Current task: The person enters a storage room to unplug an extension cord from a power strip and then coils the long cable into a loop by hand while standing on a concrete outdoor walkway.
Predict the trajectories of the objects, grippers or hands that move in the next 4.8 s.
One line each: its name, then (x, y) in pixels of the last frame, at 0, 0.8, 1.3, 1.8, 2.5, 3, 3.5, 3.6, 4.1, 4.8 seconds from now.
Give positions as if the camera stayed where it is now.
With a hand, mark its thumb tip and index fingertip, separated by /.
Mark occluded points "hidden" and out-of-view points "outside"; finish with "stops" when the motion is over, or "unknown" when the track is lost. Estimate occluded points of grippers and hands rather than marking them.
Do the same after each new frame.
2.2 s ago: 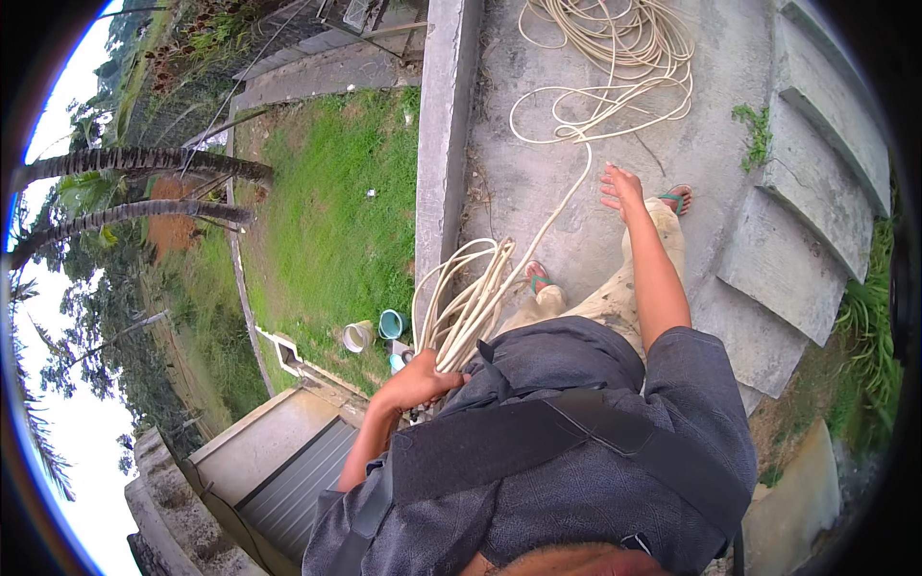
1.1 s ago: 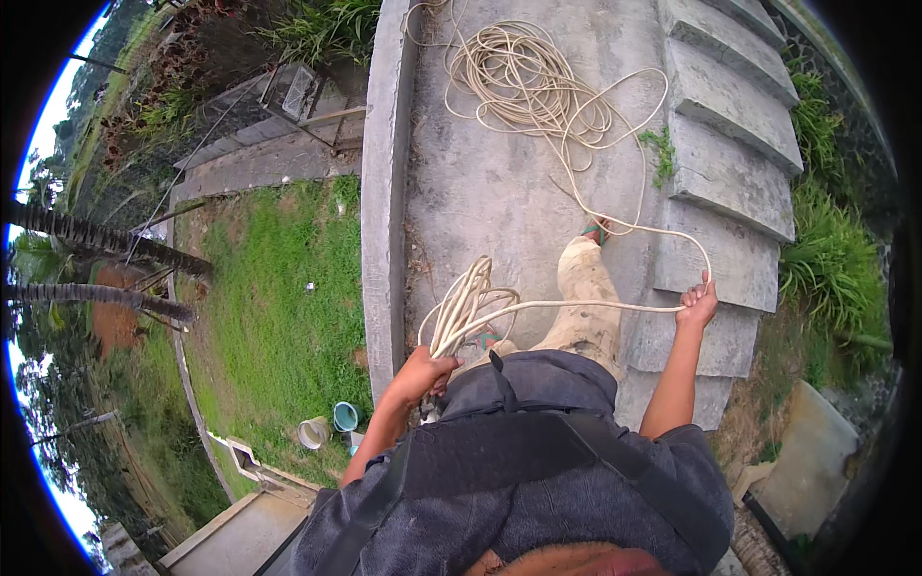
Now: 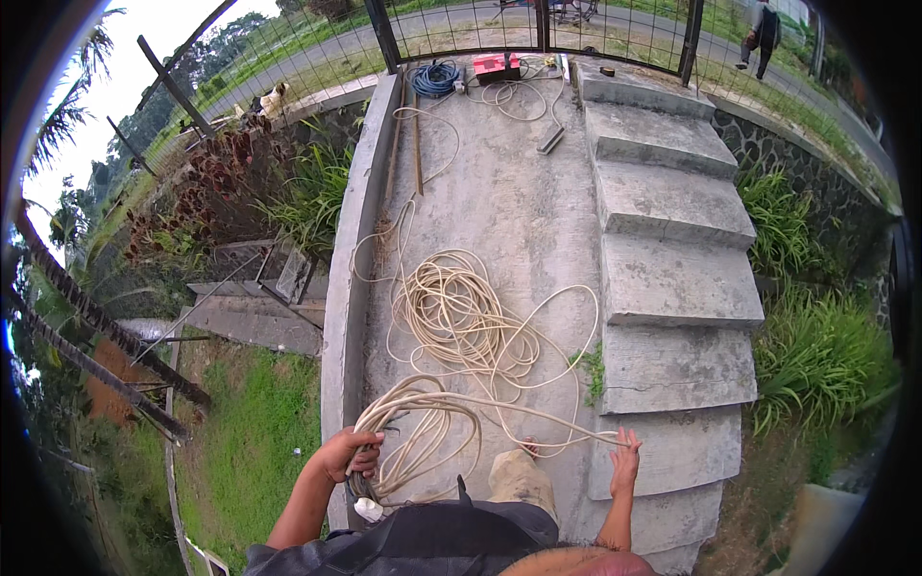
long beige extension cord: (415, 435) (498, 348) (311, 355) (262, 350) (479, 366) (395, 367) (261, 380) (232, 381) (79, 395) (143, 479)
left hand: (382, 435)/(372, 447) (370, 436)/(400, 403) (199, 302)/(201, 321) (242, 269)/(245, 284) (508, 377)/(496, 407) (380, 382)/(374, 378) (189, 394)/(200, 384) (115, 410)/(121, 398) unknown
right hand: (639, 442)/(630, 431) (614, 278)/(615, 284) (518, 424)/(523, 425) (484, 427)/(489, 428) (508, 395)/(527, 374) (541, 387)/(548, 379) (475, 365)/(483, 347) (471, 371)/(483, 353) (437, 408)/(435, 373) (460, 409)/(473, 385)

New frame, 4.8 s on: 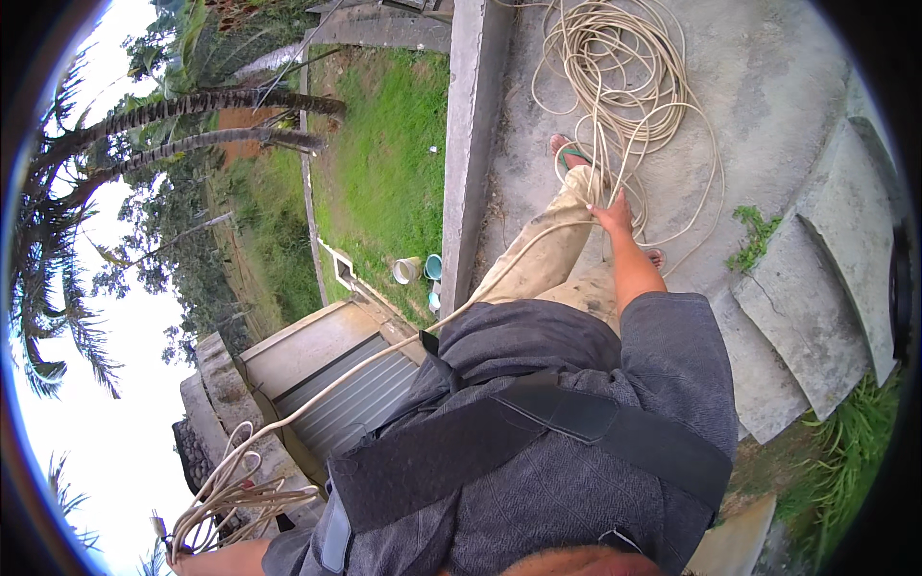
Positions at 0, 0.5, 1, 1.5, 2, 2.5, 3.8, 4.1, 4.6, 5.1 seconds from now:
long beige extension cord: (233, 497) (252, 512) (291, 346) (458, 343) (674, 266) (644, 304) (680, 362) (659, 343) (681, 371) (689, 438)
left hand: (120, 549)/(120, 546) (143, 517)/(143, 512) unknown
right hand: (590, 210)/(618, 185) (592, 240)/(597, 238) (721, 334)/(717, 336) unknown

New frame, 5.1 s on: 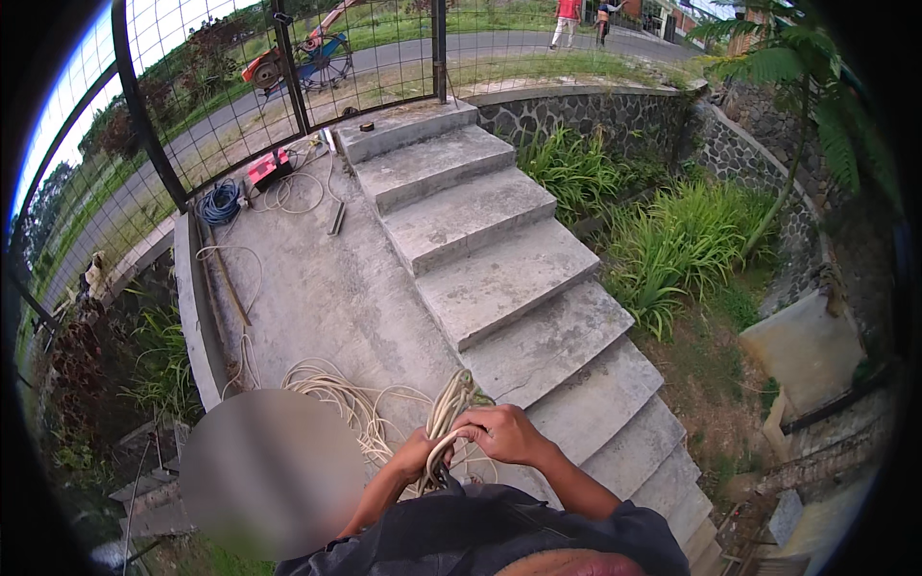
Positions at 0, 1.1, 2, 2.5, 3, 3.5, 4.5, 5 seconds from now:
long beige extension cord: (447, 425) (404, 419) (200, 414) (435, 450) (461, 455) (419, 453) (194, 329) (438, 468)
left hand: (454, 433)/(455, 446) (392, 448)/(390, 448) (143, 356)/(147, 369) (428, 455)/(432, 467) (456, 487)/(459, 475) (395, 499)/(396, 485) (103, 314)/(107, 311) (439, 465)/(439, 472)
right hand: (462, 430)/(463, 424) (465, 393)/(465, 398) (453, 453)/(448, 448) (427, 476)/(429, 467) (478, 472)/(494, 458) (493, 428)/(501, 424) (491, 454)/(492, 454) (438, 473)/(443, 456)

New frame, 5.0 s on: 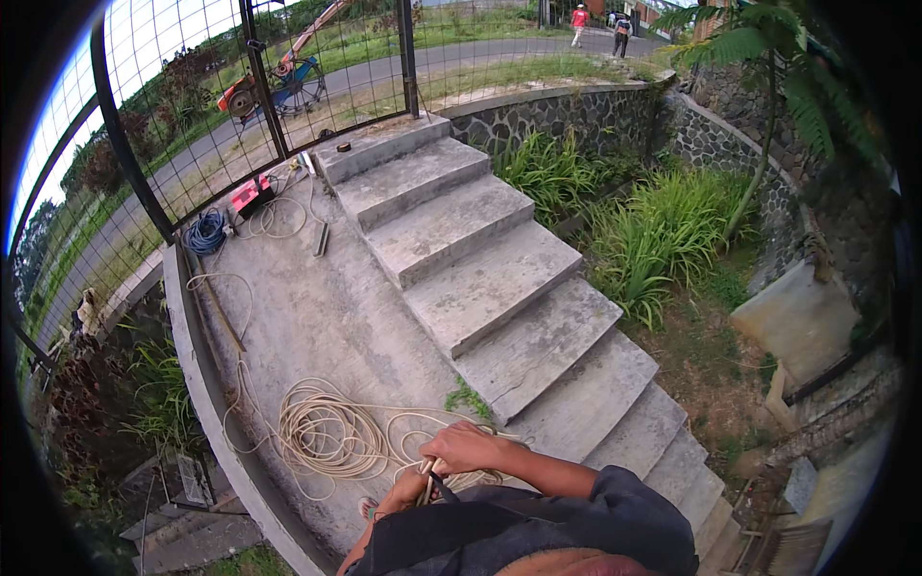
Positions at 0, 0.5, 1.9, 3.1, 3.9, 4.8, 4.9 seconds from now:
long beige extension cord: (439, 468) (464, 439) (354, 447) (358, 430) (298, 412) (483, 444) (481, 441)
left hand: (440, 466)/(441, 473) (465, 472)/(462, 465) (318, 439)/(324, 443) (294, 400)/(301, 412) (302, 376)/(308, 389) (484, 465)/(482, 455) (486, 466)/(483, 454)
right hand: (440, 471)/(442, 455) (522, 425)/(535, 423) (514, 344)/(517, 322) (498, 469)/(490, 460) (497, 469)/(497, 466) (529, 477)/(527, 477) (532, 480)/(530, 479)

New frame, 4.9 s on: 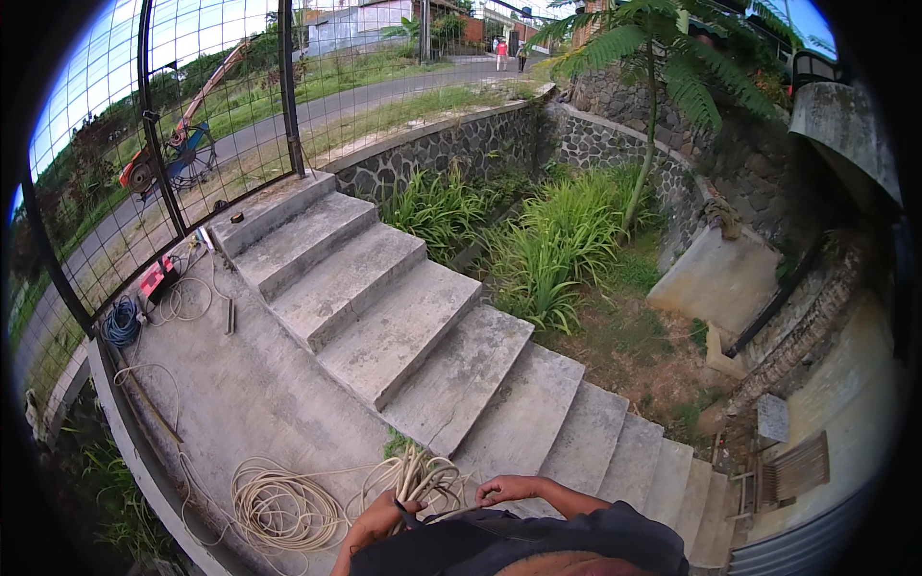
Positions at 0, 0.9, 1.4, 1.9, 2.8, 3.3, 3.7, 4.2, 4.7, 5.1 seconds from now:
long beige extension cord: (418, 482) (404, 567) outside outside outside outside outside hidden outside outside
left hand: (427, 505)/(423, 494) outside/(421, 566) outside unknown
right hand: (482, 505)/(481, 505) (388, 513)/(402, 513) (419, 523)/(419, 514) (314, 574)/(318, 565) (410, 515)/(411, 508) (507, 543)/(503, 533) (418, 490)/(421, 486) (328, 474)/(341, 468) outside outside

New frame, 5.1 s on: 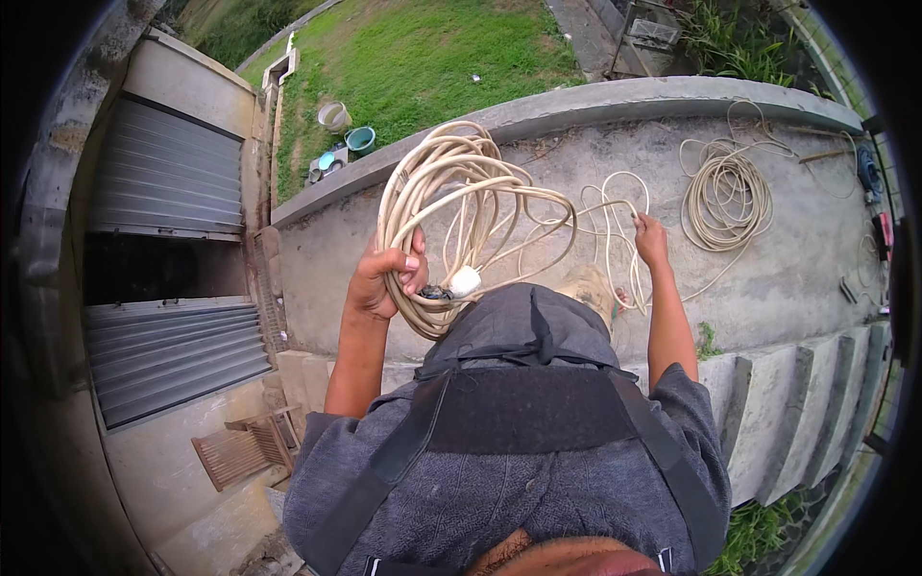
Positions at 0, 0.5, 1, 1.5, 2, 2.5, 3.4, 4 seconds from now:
long beige extension cord: (458, 223) (427, 173) (548, 291) (533, 284) (509, 290) (545, 317) (629, 478) (630, 422)
left hand: (412, 259)/(418, 244) (463, 160)/(454, 159) (578, 300)/(565, 307) (545, 335)/(552, 311) (500, 336)/(509, 321) (524, 355)/(537, 352) (662, 455)/(662, 455) (615, 378)/(621, 356)
right hand: (637, 218)/(636, 212) (541, 299)/(543, 296) (545, 317)/(553, 316) (644, 347)/(645, 340) (579, 350)/(591, 359) (540, 387)/(535, 386) (577, 485)/(575, 478) (606, 446)/(605, 439)

